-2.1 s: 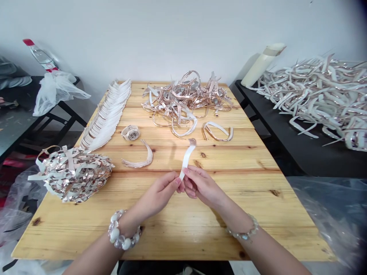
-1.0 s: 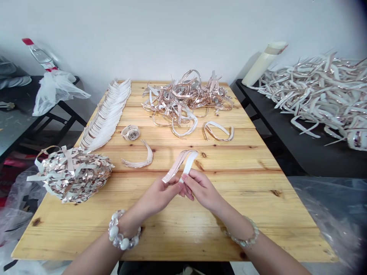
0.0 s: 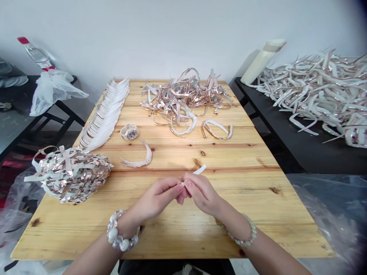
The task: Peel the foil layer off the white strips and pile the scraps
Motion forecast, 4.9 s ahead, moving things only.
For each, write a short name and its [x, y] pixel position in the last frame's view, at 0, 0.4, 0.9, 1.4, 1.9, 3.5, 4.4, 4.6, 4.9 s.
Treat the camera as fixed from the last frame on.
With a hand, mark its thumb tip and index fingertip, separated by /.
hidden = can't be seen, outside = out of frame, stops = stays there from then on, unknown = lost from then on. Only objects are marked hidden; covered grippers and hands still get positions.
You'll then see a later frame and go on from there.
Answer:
white foil-backed strip: [194, 174] [190, 181] [189, 175] [182, 176] [186, 175] [204, 166] [192, 182] [194, 182] [195, 184]
left hand: [185, 185]/[184, 201] [192, 199]/[195, 211] [185, 201]/[191, 214] [178, 189]/[186, 207] [191, 204]/[186, 217] [160, 165]/[157, 154] [196, 203]/[197, 215] unknown
right hand: [184, 180]/[186, 198] [186, 167]/[192, 185] [194, 164]/[176, 180] [187, 172]/[183, 181] [185, 165]/[183, 182] [206, 153]/[206, 162] [188, 165]/[187, 179] [189, 162]/[189, 175] [190, 161]/[191, 173]

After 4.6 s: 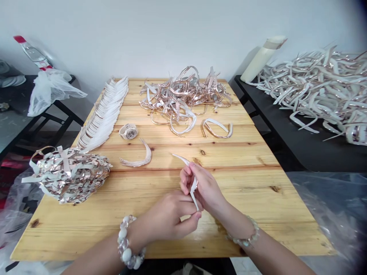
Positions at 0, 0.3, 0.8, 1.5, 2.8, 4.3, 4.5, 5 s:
white foil-backed strip: [194, 182] [195, 184] [196, 182] [219, 173] [191, 185] [191, 176] [187, 183] [165, 173]
right hand: [189, 161]/[189, 174] [190, 160]/[190, 173] [189, 157]/[191, 167] [213, 143]/[217, 151] [180, 166]/[183, 177] [184, 158]/[185, 165] [179, 163]/[181, 169] [159, 164]/[168, 169]

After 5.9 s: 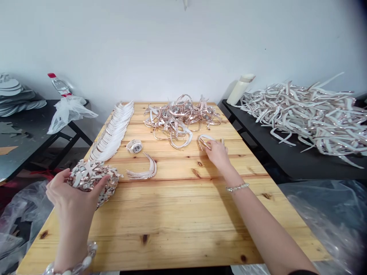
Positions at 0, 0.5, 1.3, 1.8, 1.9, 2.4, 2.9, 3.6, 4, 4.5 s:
curved white strip with rose-gold foil: [206, 144] [216, 159] [195, 172] [193, 173] [193, 173] [199, 172] [197, 168] [189, 169] [197, 160] [198, 163]
left hand: [107, 175]/[70, 166] [101, 190]/[60, 174] [183, 190]/[188, 190] [182, 188]/[185, 191] [183, 188]/[187, 189] [183, 189]/[184, 192] [178, 184]/[179, 185] [178, 186]/[180, 190] [181, 180]/[183, 186] [183, 182]/[181, 189]
right hand: [206, 146]/[205, 145] [216, 150]/[211, 146] [194, 163]/[191, 164] [193, 166]/[188, 164] [193, 165]/[188, 163] [197, 161]/[194, 159] [193, 168]/[184, 170] [184, 173]/[182, 175] [189, 169]/[190, 169] [187, 170]/[185, 167]

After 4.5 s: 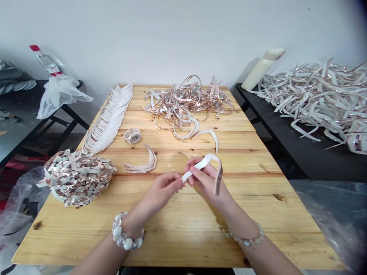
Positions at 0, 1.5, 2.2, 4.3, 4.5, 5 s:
curved white strip with rose-gold foil: [205, 160] [194, 174] [191, 171] [210, 164] [206, 165] [193, 163]
left hand: [186, 180]/[183, 188] [181, 188]/[180, 198] [184, 188]/[183, 199] [94, 171]/[80, 151] [174, 180]/[180, 174] [187, 174]/[184, 170]
right hand: [191, 167]/[189, 163] [198, 162]/[202, 177] [192, 161]/[187, 174] [216, 148]/[212, 156] [212, 150]/[207, 159] [192, 163]/[187, 171]

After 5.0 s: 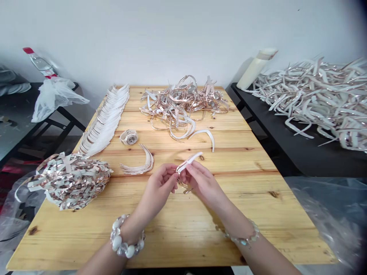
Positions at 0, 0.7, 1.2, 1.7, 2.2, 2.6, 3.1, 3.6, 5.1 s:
curved white strip with rose-gold foil: [188, 163] [193, 170] [194, 174] [193, 164] [195, 170] [193, 169] [193, 173] stops
left hand: [182, 174]/[179, 170] [176, 176]/[176, 177] [173, 174]/[173, 177] [171, 168]/[173, 173] [179, 182]/[182, 177] [179, 182]/[183, 182] [175, 184]/[178, 185] [172, 179]/[174, 180] [84, 187]/[53, 163]
right hand: [187, 163]/[183, 171] [180, 173]/[176, 184] [180, 176]/[175, 188] [198, 163]/[196, 176] [191, 172]/[193, 188] [187, 169]/[187, 187] [182, 174]/[183, 192] [184, 174]/[181, 188] [193, 171]/[200, 185]

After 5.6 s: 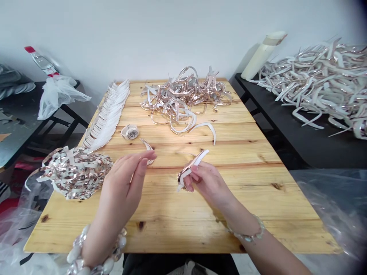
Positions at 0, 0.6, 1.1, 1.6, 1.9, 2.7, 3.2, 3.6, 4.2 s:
curved white strip with rose-gold foil: [191, 166] [190, 170] [189, 169] [186, 170] [189, 167] [184, 169] [184, 169] [183, 169] [187, 164]
left hand: [147, 163]/[156, 157] [85, 171]/[90, 170] [57, 189]/[66, 173] [77, 187]/[85, 171] [175, 178]/[184, 171] [177, 175]/[182, 180] stops
right hand: [189, 165]/[197, 180] [190, 168]/[200, 182] [189, 165]/[199, 180] [187, 167]/[196, 181] [187, 168]/[188, 181] [179, 170]/[185, 182] [179, 172]/[184, 184] [178, 168]/[183, 185] [182, 165]/[185, 184]

